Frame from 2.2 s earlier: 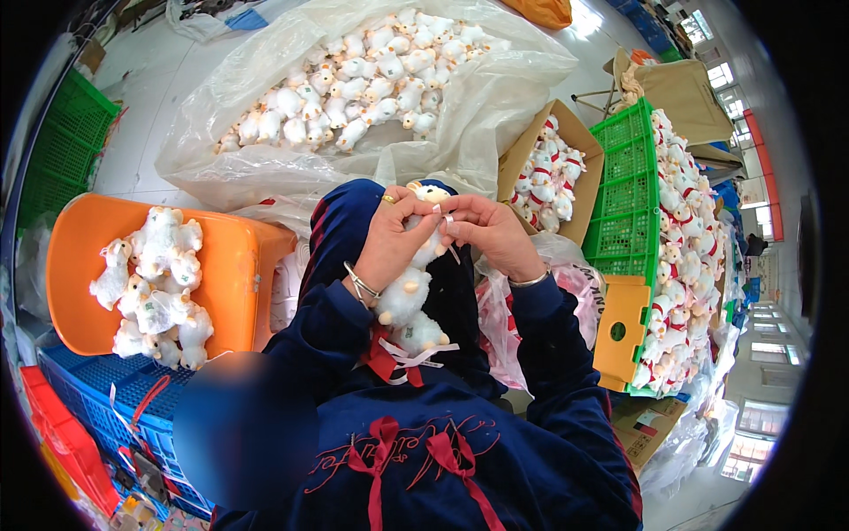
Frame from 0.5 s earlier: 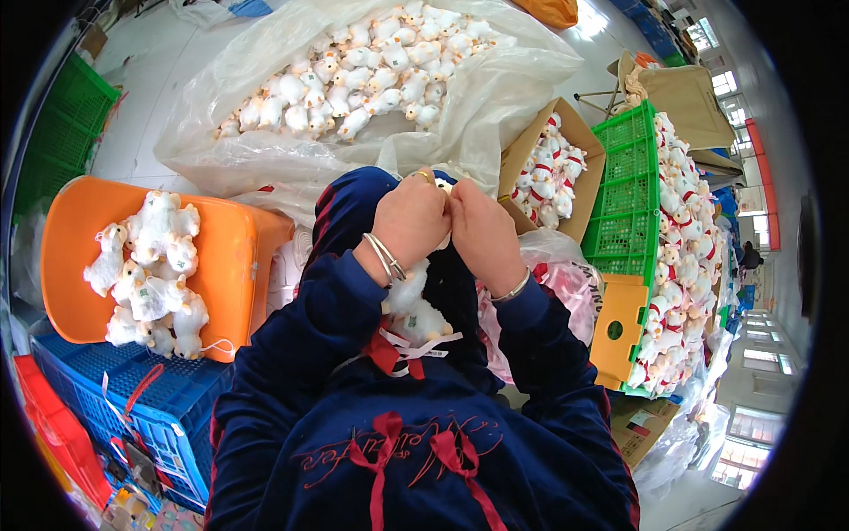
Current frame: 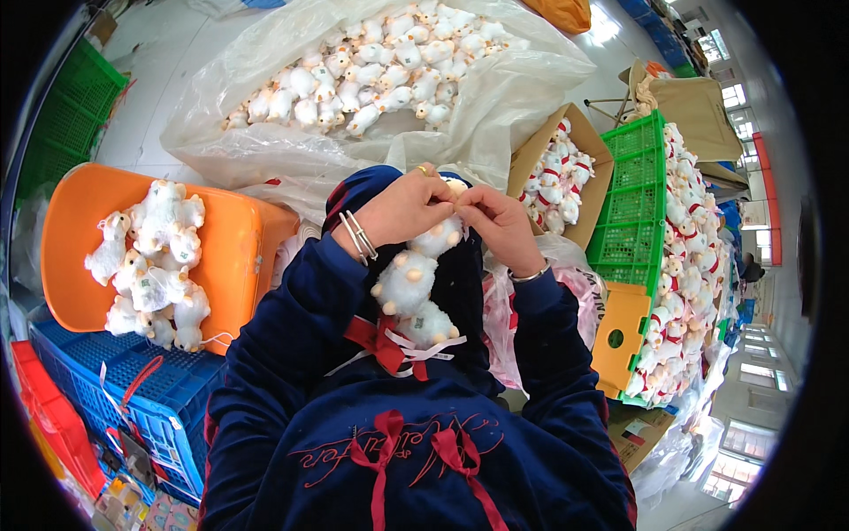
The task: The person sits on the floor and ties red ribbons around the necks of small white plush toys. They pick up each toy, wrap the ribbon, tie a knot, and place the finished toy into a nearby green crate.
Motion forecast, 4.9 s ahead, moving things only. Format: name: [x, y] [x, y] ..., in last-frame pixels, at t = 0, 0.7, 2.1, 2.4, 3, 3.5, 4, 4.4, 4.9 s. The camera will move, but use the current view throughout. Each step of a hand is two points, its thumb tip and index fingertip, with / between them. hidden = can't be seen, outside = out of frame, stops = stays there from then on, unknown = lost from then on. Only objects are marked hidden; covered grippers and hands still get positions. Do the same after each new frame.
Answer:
red cape with pale ribbon ties: [462, 222] hidden [451, 229] [446, 227] [444, 228] [444, 222] [453, 208] stops
left hand: [451, 209]/[446, 210] [454, 210]/[447, 209] [448, 211]/[452, 206] [445, 212]/[447, 207] [447, 212]/[438, 205] [431, 211]/[431, 201] [428, 189]/[427, 185] [454, 215]/[459, 182] [460, 188]/[444, 166]
right hand: [460, 210]/[457, 207] [461, 215]/[464, 211] [458, 218]/[462, 213] [456, 217]/[461, 211] [454, 220]/[457, 212] [453, 219]/[458, 209] [482, 213]/[486, 204] [502, 194]/[473, 191] [471, 223]/[473, 213]

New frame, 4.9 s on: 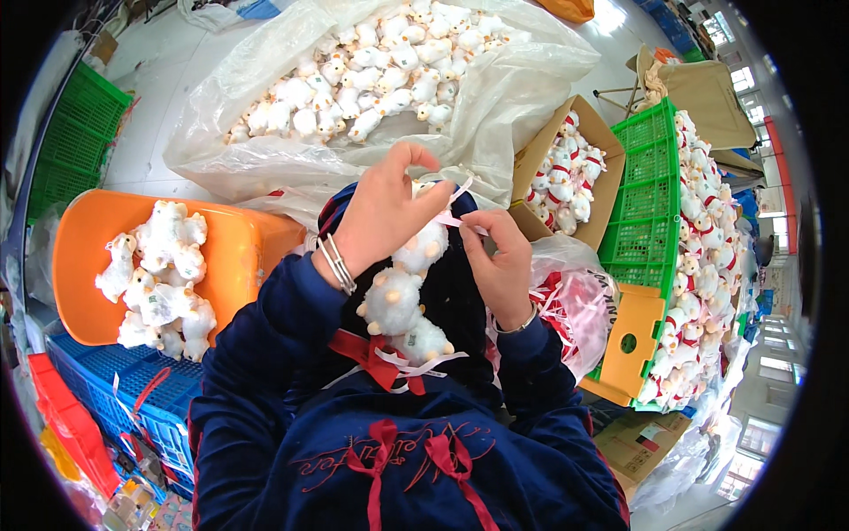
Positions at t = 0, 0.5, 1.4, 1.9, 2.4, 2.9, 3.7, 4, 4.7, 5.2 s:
white plush lamb: [426, 231] [423, 230] [428, 230] [426, 231] [423, 231] [418, 233] [404, 232] [404, 232] [400, 232] [413, 225]
red cape with pale ribbon ties: [446, 216] [441, 223] [434, 237] [436, 243] [433, 250] [423, 246] [403, 239] [405, 240] [400, 239] [417, 214]
left hand: [447, 196]/[431, 174] [430, 194]/[425, 199] [428, 240]/[412, 233] [429, 243]/[417, 245] [427, 247]/[414, 248] [414, 238]/[402, 238] [381, 218]/[384, 236] [396, 229]/[384, 236] [387, 232]/[382, 239] [385, 252]/[389, 227]
right hand: [463, 231]/[465, 221] [453, 233]/[450, 225] [440, 240]/[451, 244] [435, 243]/[438, 246] [438, 236]/[436, 240] [436, 236]/[433, 243] [425, 231]/[416, 238] [422, 230]/[414, 239] [421, 229]/[418, 239] [415, 252]/[427, 226]

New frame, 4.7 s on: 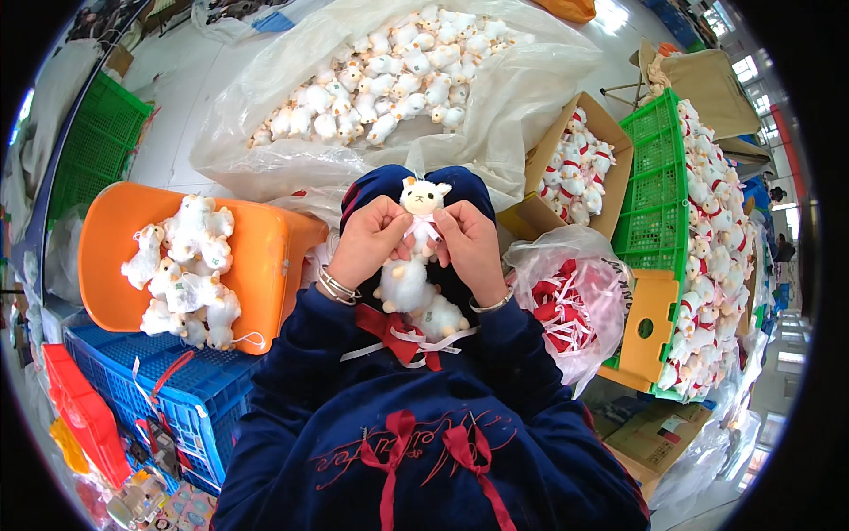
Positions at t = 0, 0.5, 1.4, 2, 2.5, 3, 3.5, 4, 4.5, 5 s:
red cape with pale ribbon ties: [422, 223] [436, 200] hidden hidden hidden hidden hidden hidden hidden hidden
white plush lamb: [402, 283] [402, 283] [402, 283] [402, 283] [402, 283] [405, 277] [408, 272] [446, 248] [426, 309] [458, 225]
red cape with pale ribbon ties: [379, 325] [379, 325] [379, 325] [385, 323] [434, 330] [455, 263] [374, 180] [409, 213] [431, 178] [493, 209]
left hand: [409, 217]/[404, 224] [408, 236]/[411, 213] [402, 227]/[412, 225] [403, 224]/[413, 223] [442, 291]/[462, 261] [438, 265]/[437, 266] [358, 174]/[368, 163] [381, 216]/[412, 194] [426, 187]/[417, 190] [438, 239]/[444, 221]
right hand: [441, 213]/[438, 223] [435, 234]/[446, 212] [553, 297]/[557, 305] [425, 371]/[422, 339] [485, 311]/[470, 297] [514, 226]/[502, 217] [427, 295]/[436, 255] [468, 227]/[448, 209] [478, 307]/[440, 266] [475, 268]/[469, 215]

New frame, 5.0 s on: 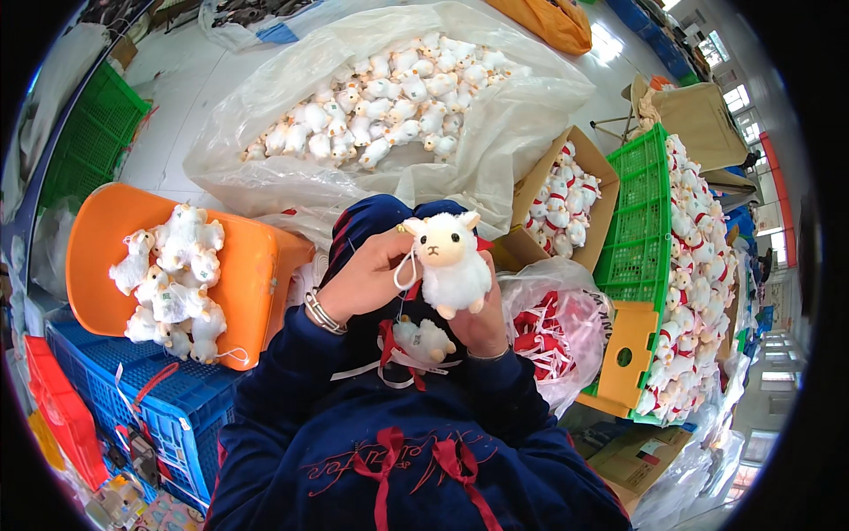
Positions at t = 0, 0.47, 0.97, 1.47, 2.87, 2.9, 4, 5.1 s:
white plush lamb: [450, 260] [425, 261] [416, 272] [405, 266] [426, 261] [426, 260] [435, 264] [421, 255]
red cape with pale ribbon ties: [482, 244] [456, 250] [449, 253] hidden [463, 242] [461, 243] [465, 263] [440, 253]
left hand: [428, 270]/[434, 253] [438, 277]/[431, 248] [428, 286]/[422, 260] [420, 278]/[417, 252] [416, 281]/[422, 264] [415, 279]/[419, 264] [426, 278]/[410, 267] [417, 258]/[411, 253]
right hand: [462, 300]/[458, 248] [467, 258]/[469, 254] [454, 258]/[449, 246] [439, 258]/[436, 253] [428, 279]/[424, 261] [428, 278]/[425, 261] [447, 282]/[468, 268] [432, 258]/[438, 253]

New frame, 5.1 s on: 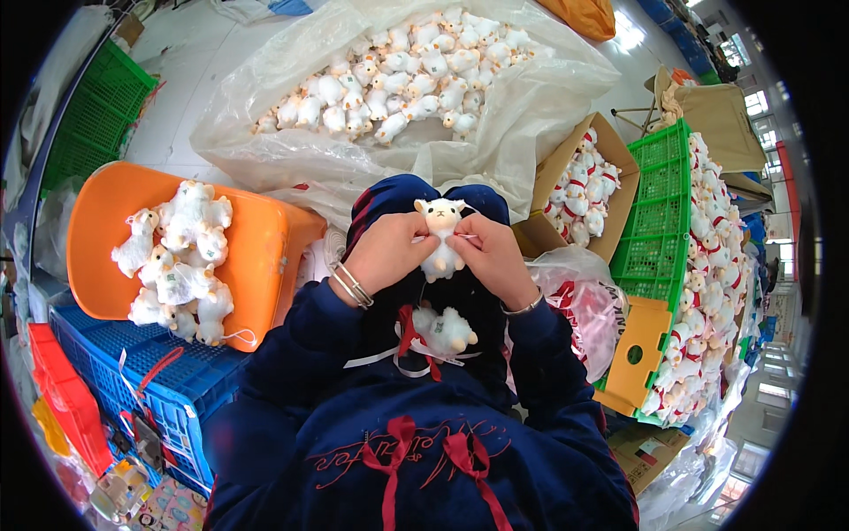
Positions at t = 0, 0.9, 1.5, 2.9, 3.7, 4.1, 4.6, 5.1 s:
red cape with pale ribbon ties: [460, 236] [448, 217] [443, 209] [451, 218] [447, 218] [445, 216] [452, 218] [446, 222]
left hand: [437, 241]/[430, 235] [448, 218]/[442, 214] [453, 221]/[451, 219] [445, 221]/[451, 215] [441, 223]/[444, 217] [442, 216]/[440, 216] [444, 221]/[439, 221] [436, 220]/[437, 214]
right hand: [452, 242]/[458, 236] [454, 228]/[454, 220] [458, 205]/[450, 200] [467, 214]/[471, 214] [464, 219]/[463, 219] [459, 229]/[456, 222] [461, 241]/[450, 228] [454, 220]/[450, 213]

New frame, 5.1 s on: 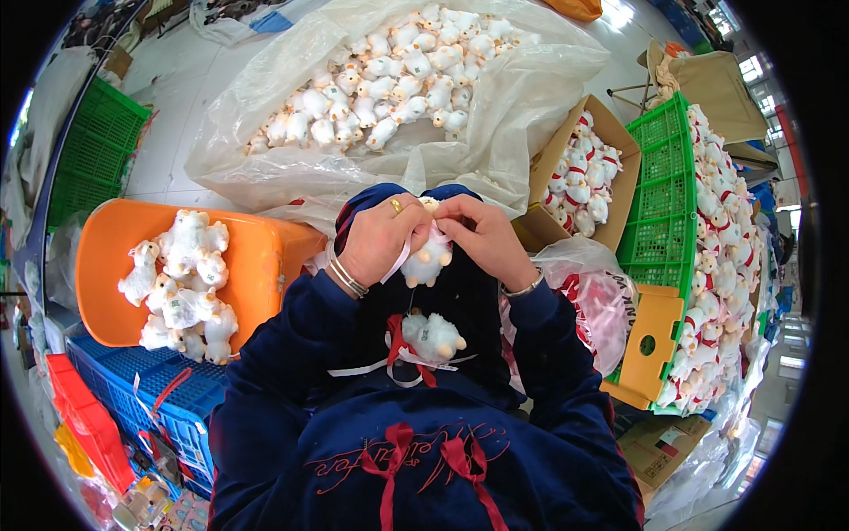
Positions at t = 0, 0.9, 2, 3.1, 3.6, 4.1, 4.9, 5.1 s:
left hand: [422, 227]/[422, 222] [427, 237]/[425, 234] [423, 238]/[423, 234] [407, 239]/[402, 235] [420, 253]/[424, 246] [424, 238]/[422, 237] [431, 237]/[428, 227] [432, 236]/[429, 226]
right hand: [440, 225]/[436, 219] [445, 233]/[448, 228] [463, 202]/[456, 202] [432, 232]/[443, 228] [429, 237]/[428, 225] [432, 237]/[432, 229] [434, 232]/[439, 231] [437, 225]/[440, 227]

